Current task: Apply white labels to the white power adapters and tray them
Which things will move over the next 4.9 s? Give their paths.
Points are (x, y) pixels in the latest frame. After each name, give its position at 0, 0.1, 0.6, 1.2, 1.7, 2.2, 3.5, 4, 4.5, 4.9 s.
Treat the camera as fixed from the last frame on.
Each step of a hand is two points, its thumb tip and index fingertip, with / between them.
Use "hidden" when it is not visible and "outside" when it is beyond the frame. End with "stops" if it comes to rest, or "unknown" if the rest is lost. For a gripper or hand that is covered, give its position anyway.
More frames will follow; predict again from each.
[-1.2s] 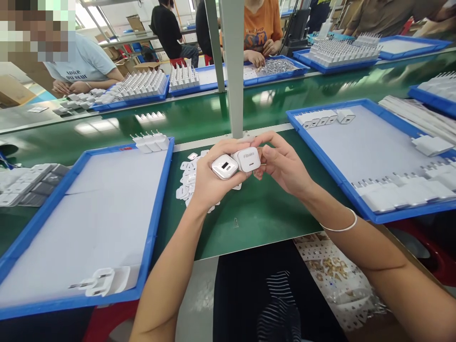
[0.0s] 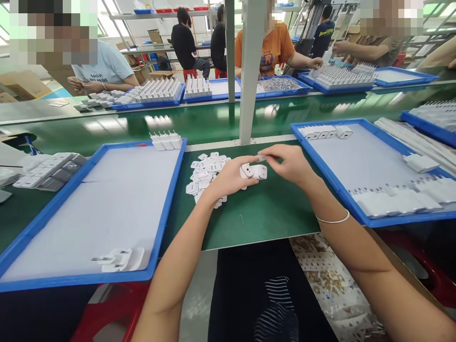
pair of white power adapters: (254, 172) (252, 168) (252, 166) (255, 163) stops
white square label: (261, 157) (268, 148) (258, 163) (257, 164) (255, 169) stops
left hand: (257, 181)/(260, 161) (257, 177)/(257, 150) (265, 172)/(255, 132) (265, 170)/(257, 133) (266, 171)/(261, 134) (262, 171)/(264, 137) (269, 173)/(257, 139) (268, 169)/(253, 138) stops
right hand: (266, 157)/(259, 158) (270, 150)/(270, 150) (263, 162)/(268, 163) (262, 164)/(267, 165) (259, 166)/(267, 169) stops

